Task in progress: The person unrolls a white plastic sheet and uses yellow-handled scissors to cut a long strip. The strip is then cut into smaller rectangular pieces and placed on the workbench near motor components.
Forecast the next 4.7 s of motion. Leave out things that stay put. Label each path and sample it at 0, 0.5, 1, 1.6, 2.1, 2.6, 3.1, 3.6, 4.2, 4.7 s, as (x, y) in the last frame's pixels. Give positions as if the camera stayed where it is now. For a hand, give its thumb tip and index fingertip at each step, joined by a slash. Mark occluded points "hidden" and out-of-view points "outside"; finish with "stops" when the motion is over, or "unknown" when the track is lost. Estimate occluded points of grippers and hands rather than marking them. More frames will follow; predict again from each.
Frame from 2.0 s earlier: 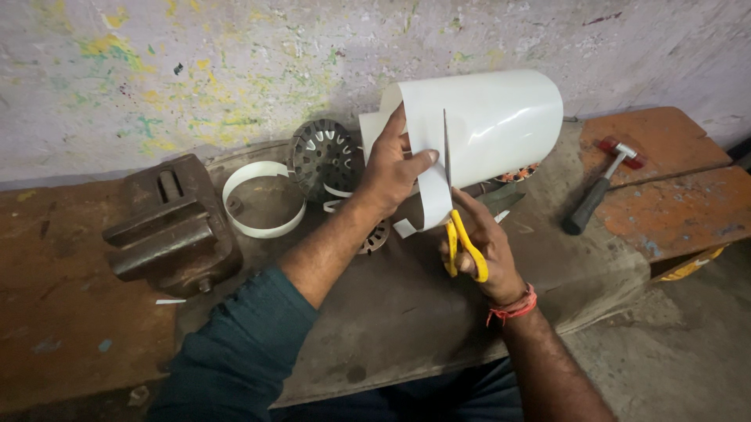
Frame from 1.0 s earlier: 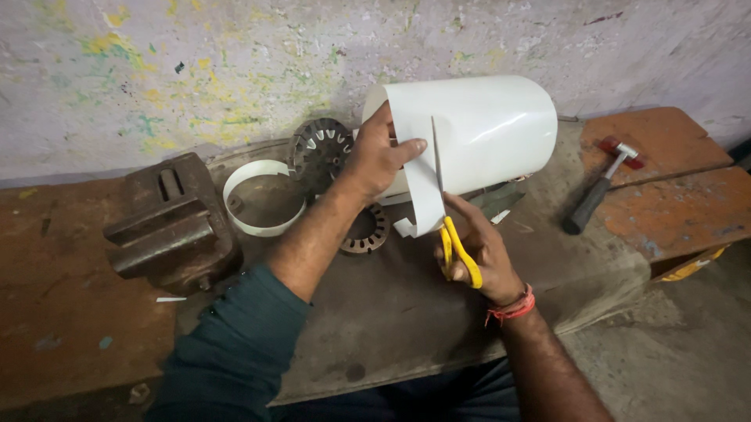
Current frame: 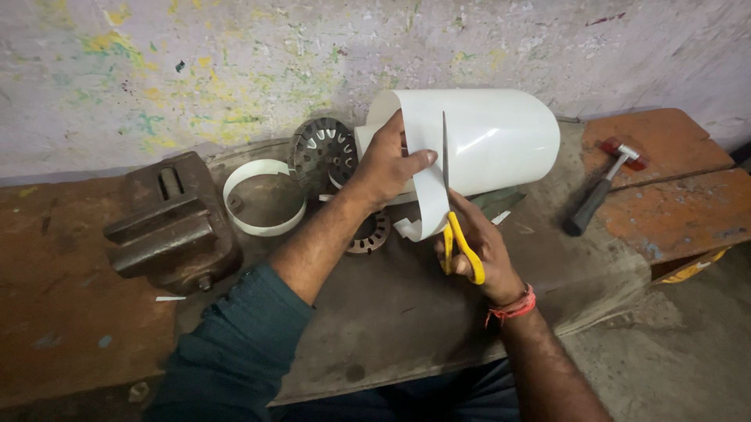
left hand: (432, 157)/(433, 119) (423, 148)/(422, 115) (421, 147)/(420, 108) (425, 151)/(425, 110) (437, 164)/(437, 124) (418, 142)/(419, 110) (423, 145)/(421, 105) (422, 146)/(420, 107) (422, 148)/(421, 107) (433, 160)/(431, 119)
right hand: (455, 266)/(446, 191) (441, 269)/(444, 196) (446, 275)/(442, 198) (443, 271)/(445, 199) (455, 266)/(453, 193) (438, 274)/(442, 200) (451, 272)/(446, 198) (463, 270)/(445, 196) (446, 270)/(445, 200) (453, 267)/(450, 197)

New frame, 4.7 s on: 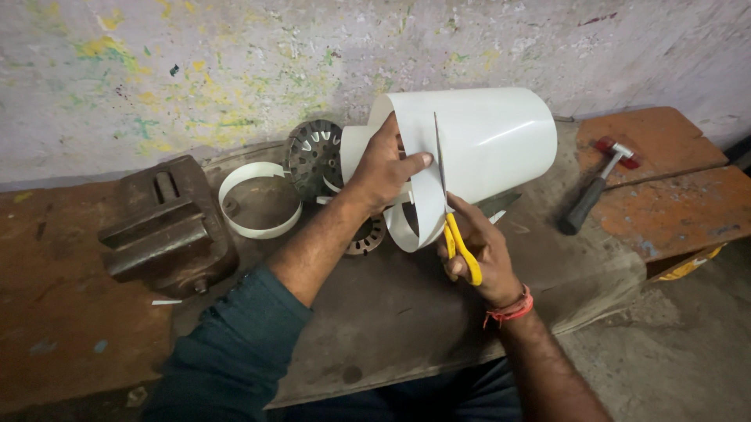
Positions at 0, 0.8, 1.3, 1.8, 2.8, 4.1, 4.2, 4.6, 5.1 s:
rolled white plastic sheet: (476, 141) (463, 126) (472, 132) (469, 134) (474, 140) (482, 148) stops
left hand: (427, 158)/(425, 117) (413, 137)/(409, 96) (423, 146)/(420, 104) (421, 148)/(418, 106) (415, 141)/(413, 104) (432, 160)/(429, 118) (433, 161)/(430, 119) (429, 158)/(426, 118) (424, 150)/(420, 104)
right hand: (448, 266)/(445, 195) (435, 271)/(443, 196) (462, 265)/(445, 190) (437, 268)/(444, 198) (429, 270)/(439, 199) (443, 266)/(448, 191) (446, 265)/(450, 191) (438, 264)/(447, 195) (443, 270)/(446, 192)

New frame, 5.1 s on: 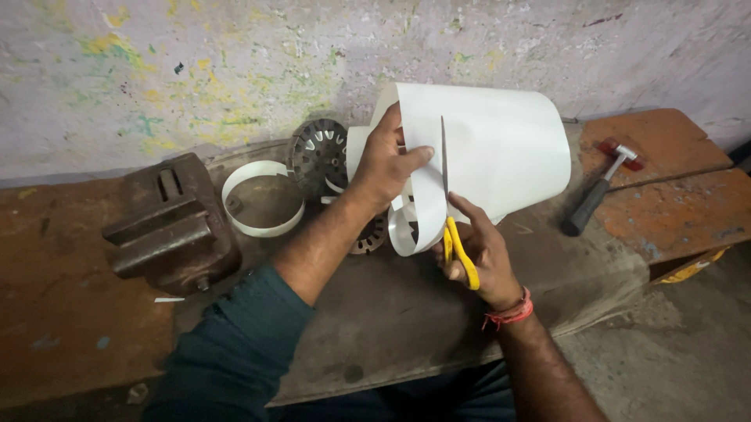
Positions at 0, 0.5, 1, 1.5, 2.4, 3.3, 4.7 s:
yellow-handled scissors: (449, 219) (451, 217) (458, 213) (457, 213) (449, 214) (447, 218) (506, 165)
rolled white plastic sheet: (488, 149) (485, 145) (493, 152) (493, 152) (519, 107) (479, 119) (474, 150)
long white plastic strip: (429, 213) (429, 216) (437, 223) (436, 222) (388, 122) (355, 127) (374, 140)
left hand: (428, 152)/(425, 106) (429, 154)/(425, 105) (442, 168)/(437, 118) (448, 173)/(447, 135) (506, 20)/(505, 8) (426, 60)/(460, 32) (474, 101)/(463, 109)
right hand: (446, 273)/(449, 194) (445, 268)/(450, 196) (455, 261)/(458, 191) (442, 255)/(459, 193) (424, 270)/(454, 191) (461, 280)/(446, 197) (556, 230)/(504, 142)

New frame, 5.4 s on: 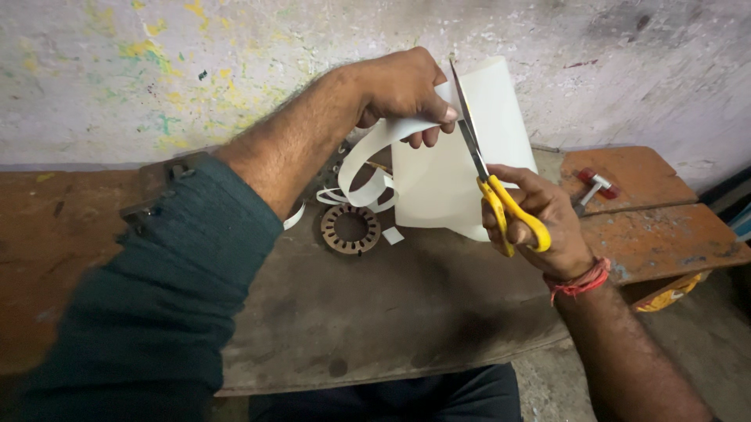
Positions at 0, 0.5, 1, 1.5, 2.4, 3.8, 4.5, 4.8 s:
yellow-handled scissors: (486, 178) (478, 164) (471, 160) (469, 160) (488, 225) (466, 220) (437, 206) (414, 211)
rolled white plastic sheet: (458, 158) (450, 171) (444, 172) (442, 177) (513, 167) (541, 158) stops
long white plastic strip: (366, 148) (370, 158) (366, 167) (366, 174) (388, 124) (352, 102) (391, 152) (385, 153)
left hand: (448, 116)/(442, 124) (456, 129)/(450, 137) (453, 138)/(449, 146) (454, 147)/(448, 157) (440, 181)/(445, 172) (414, 118)/(422, 108) (374, 158)/(378, 143) (370, 161)/(374, 146)
right hand: (520, 233)/(486, 169) (507, 220)/(478, 161) (500, 216)/(473, 157) (491, 215)/(470, 157) (454, 263)/(500, 213) (442, 266)/(476, 213) (426, 236)/(451, 213) (425, 237)/(428, 222)

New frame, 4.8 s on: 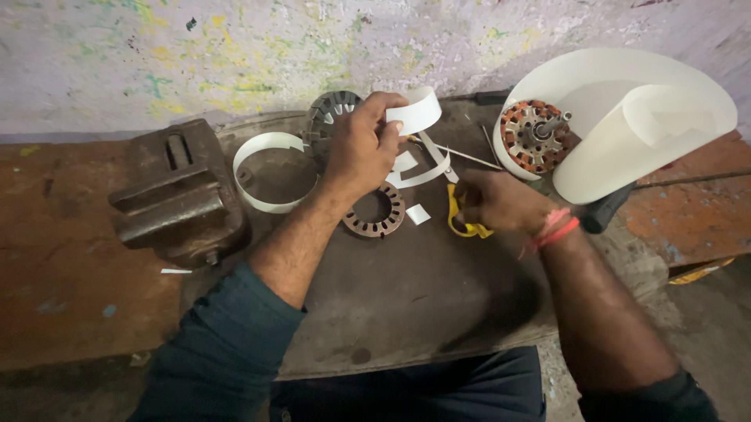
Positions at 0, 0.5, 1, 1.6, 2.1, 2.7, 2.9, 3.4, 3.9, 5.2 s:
yellow-handled scissors: (455, 188) (457, 208) stops
long white plastic strip: (417, 113) (403, 70) (404, 79) (421, 123) (425, 126) (427, 124) (432, 123) (433, 122) (424, 58) (418, 195)
slotted metal stator ring: (374, 210) (369, 207) (430, 146) (423, 160) (427, 164) (427, 166) (433, 166) (430, 175) (420, 160) hidden
left hand: (398, 122)/(403, 103) (387, 107)/(382, 100) (403, 121)/(396, 115) (415, 139)/(410, 140) (419, 144)/(412, 143) (422, 144)/(414, 145) (429, 153)/(422, 146) (436, 159)/(432, 152) (425, 136)/(425, 145) (421, 154)/(431, 139)
right hand: (457, 209)/(460, 192) (371, 242)/(360, 214) (438, 147)/(442, 123) (419, 169)/(429, 141) (437, 157)/(431, 148) (442, 156)/(436, 153) (444, 157)/(444, 149) (442, 168)/(446, 162) (513, 61)/(513, 52) (433, 252)/(432, 221)

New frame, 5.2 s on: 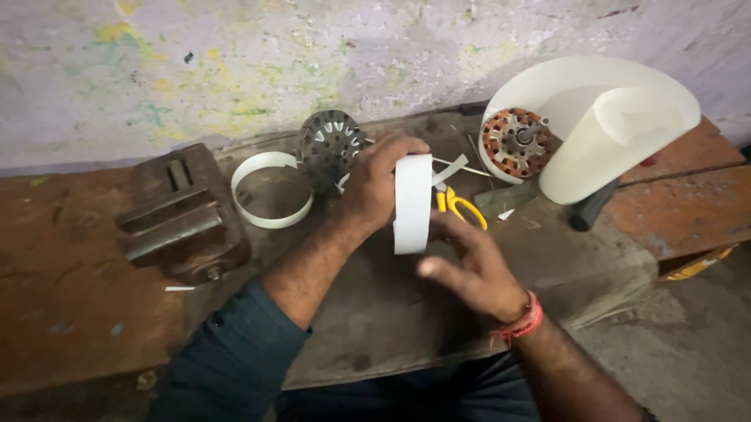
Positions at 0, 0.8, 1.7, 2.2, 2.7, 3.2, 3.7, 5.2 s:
yellow-handled scissors: (448, 197) (448, 197) (447, 199) (448, 198) (451, 189) (477, 192) (438, 201) (436, 207)
long white plastic strip: (412, 202) (465, 107) (410, 118) (409, 117) (392, 121) (392, 122) (397, 121) (404, 129)
left hand: (412, 162)/(421, 148) (430, 171)/(444, 182) (416, 139)/(404, 136) (416, 146)/(405, 139) (397, 131)/(394, 127) (394, 135)/(396, 124) (399, 138)/(401, 132) (418, 153)/(412, 150)
right hand: (428, 254)/(426, 225) (513, 95)/(503, 96) (451, 227)/(463, 216) (449, 228)/(464, 215) (460, 220)/(467, 190) (466, 244)/(479, 188) (431, 257)/(436, 186) (422, 270)/(437, 191)

